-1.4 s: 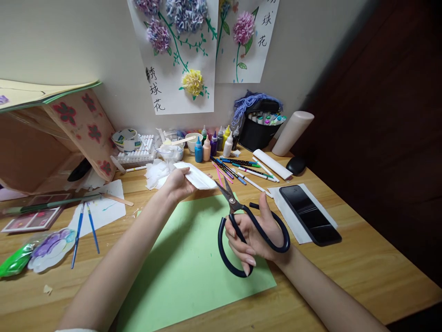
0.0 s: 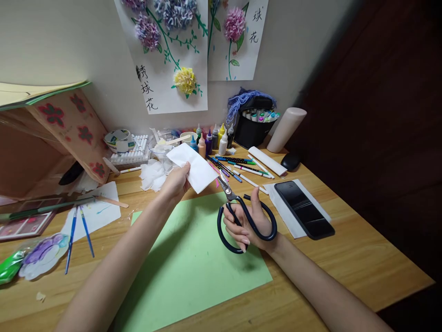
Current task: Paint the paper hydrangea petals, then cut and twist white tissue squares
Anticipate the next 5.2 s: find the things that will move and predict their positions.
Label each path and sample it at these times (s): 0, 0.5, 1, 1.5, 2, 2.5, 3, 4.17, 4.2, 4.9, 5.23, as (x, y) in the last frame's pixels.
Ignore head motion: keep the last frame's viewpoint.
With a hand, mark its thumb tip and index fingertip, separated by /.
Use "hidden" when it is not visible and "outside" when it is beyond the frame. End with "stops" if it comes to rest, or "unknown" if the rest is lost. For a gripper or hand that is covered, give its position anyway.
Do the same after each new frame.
black-handled scissors: (236, 205) (235, 206) (235, 206) (226, 213) (226, 211) (228, 210) (231, 207) (233, 202) (233, 203) (238, 200) (239, 198)
folded white tissue: (193, 167) (189, 163) (191, 164) (190, 166) (193, 170) (199, 175) (204, 177) (211, 183) (212, 183) (218, 188) (220, 190)
left hand: (190, 163)/(194, 158) (186, 162)/(190, 163) (189, 162)/(193, 164) (188, 166)/(193, 167) (191, 166)/(195, 171) (197, 169)/(201, 173) (201, 172)/(205, 174) (213, 176)/(215, 185) (214, 176)/(215, 185) (219, 182)/(222, 190) (221, 185)/(224, 196)
right hand: (257, 187)/(232, 220) (254, 189)/(234, 221) (251, 189)/(234, 220) (246, 194)/(224, 228) (246, 194)/(223, 226) (250, 192)/(225, 223) (251, 190)/(228, 220) (252, 187)/(227, 216) (253, 187)/(227, 216) stops

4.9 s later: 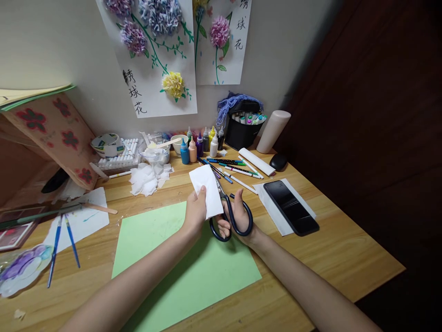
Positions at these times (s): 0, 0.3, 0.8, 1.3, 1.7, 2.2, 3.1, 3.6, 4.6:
black-handled scissors: (227, 202) (228, 200) (231, 197) (243, 187) (245, 189) (207, 222) (201, 222) (199, 221) (202, 219)
folded white tissue: (208, 190) (210, 192) (214, 195) (213, 191) (212, 188) (178, 163) (183, 169) (184, 170) (188, 171)
left hand: (209, 184)/(212, 192) (210, 187)/(214, 198) (214, 190)/(221, 198) unknown
right hand: (239, 186)/(218, 218) (239, 185)/(220, 217) (241, 184)/(224, 214) (243, 178)/(233, 196) (220, 195)/(228, 196) (217, 209)/(202, 237) (206, 217)/(199, 236) (199, 218)/(197, 231) (198, 222)/(200, 232)

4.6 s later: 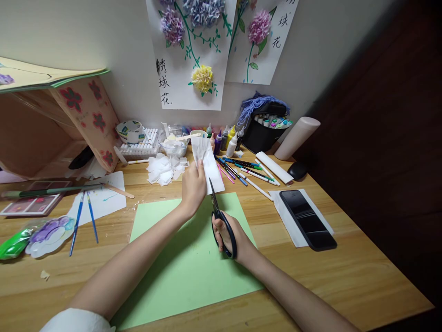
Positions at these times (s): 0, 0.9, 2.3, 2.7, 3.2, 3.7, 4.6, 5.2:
black-handled scissors: (218, 216) (222, 214) (228, 211) stops
folded white tissue: (208, 166) (213, 170) (216, 179) (216, 182) (216, 183) (218, 186) (216, 193) (218, 196)
left hand: (201, 161)/(202, 174) (208, 166)/(209, 178) (214, 168)/(214, 178) (210, 169)/(212, 178) (211, 169)/(213, 179) (215, 171)/(217, 179) (215, 168)/(216, 174) (217, 169)/(218, 178)
right hand: (216, 218)/(214, 228) (224, 215)/(215, 225) (223, 210)/(218, 222) stops

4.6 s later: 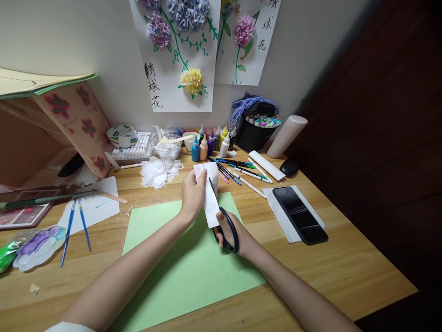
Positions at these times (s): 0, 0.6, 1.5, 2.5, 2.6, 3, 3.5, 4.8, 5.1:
black-handled scissors: (221, 210) (222, 209) (224, 207) (225, 205) (226, 204) (227, 203) (245, 191) (184, 221) (184, 223)
folded white tissue: (209, 194) (211, 197) (213, 199) (216, 204) (216, 204) (217, 206) (217, 216) (168, 188) (170, 188)
left hand: (207, 169)/(209, 175) (210, 171)/(211, 179) (209, 173)/(207, 186) (216, 174)/(213, 190) (215, 174)/(212, 189) (219, 176)/(218, 190) (234, 191)/(233, 206) (172, 189)/(165, 197) (174, 191)/(167, 198)
right hand: (216, 212)/(215, 229) (217, 211)/(215, 225) (218, 210)/(213, 220) (221, 206)/(218, 218) (220, 207)/(218, 218) (222, 205)/(221, 217) (232, 190)/(232, 201) (188, 219)/(179, 236) (185, 220)/(182, 237)

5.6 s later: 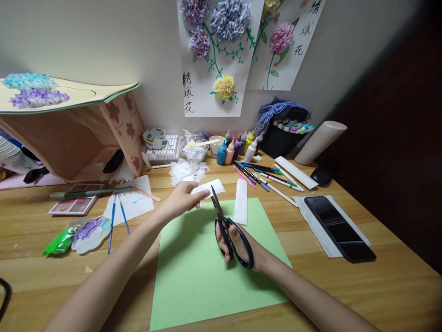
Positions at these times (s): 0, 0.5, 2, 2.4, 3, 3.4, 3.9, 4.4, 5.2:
black-handled scissors: (224, 222) (225, 222) (226, 220) (230, 215) (243, 203) (228, 221) (226, 222) (227, 221) (233, 209)
folded white tissue: (207, 189) (207, 189) (204, 193) (206, 197) (211, 198) (206, 184) (209, 189) (208, 193) (210, 200)
left hand: (213, 192)/(203, 199) (213, 190)/(203, 197) (215, 196)/(204, 203) (217, 200)/(207, 207) (212, 197)/(201, 204) (207, 183)/(198, 191) (212, 187)/(202, 196) (214, 190)/(203, 199) (220, 197)/(208, 205)
right hand: (232, 225)/(218, 239) (231, 222)/(219, 236) (232, 222)/(224, 236) (225, 212)/(224, 226) (237, 199)/(231, 211) (239, 218)/(222, 238) (230, 224)/(225, 237) (236, 222)/(224, 236) (238, 205)/(224, 223)

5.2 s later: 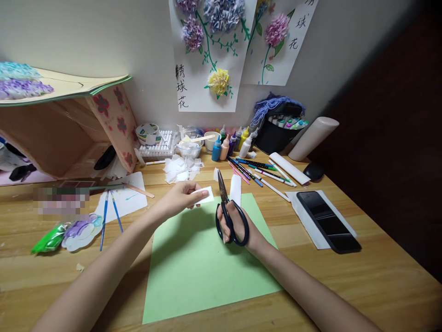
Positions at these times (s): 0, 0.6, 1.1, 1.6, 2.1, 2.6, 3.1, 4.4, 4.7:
black-handled scissors: (226, 205) (229, 202) (215, 221) (216, 218) (218, 217) (218, 215) (232, 203) (217, 213) (216, 212)
folded white tissue: (203, 196) (206, 202) (196, 187) (198, 188) (199, 187) (197, 188) (212, 204) (207, 182) (203, 181)
left hand: (212, 192)/(201, 201) (209, 202)/(196, 207) (201, 188)/(190, 196) (207, 188)/(196, 197) (205, 185)/(194, 193) (206, 186)/(195, 194) (220, 202)/(211, 210) (207, 181)/(201, 188) (208, 181)/(200, 188)
right hand: (230, 200)/(216, 218) (230, 193)/(222, 211) (226, 218)/(208, 238) (226, 217)/(213, 235) (223, 216)/(215, 231) (219, 216)/(216, 228) (219, 203)/(218, 211) (218, 211)/(210, 227) (216, 214)/(212, 227)

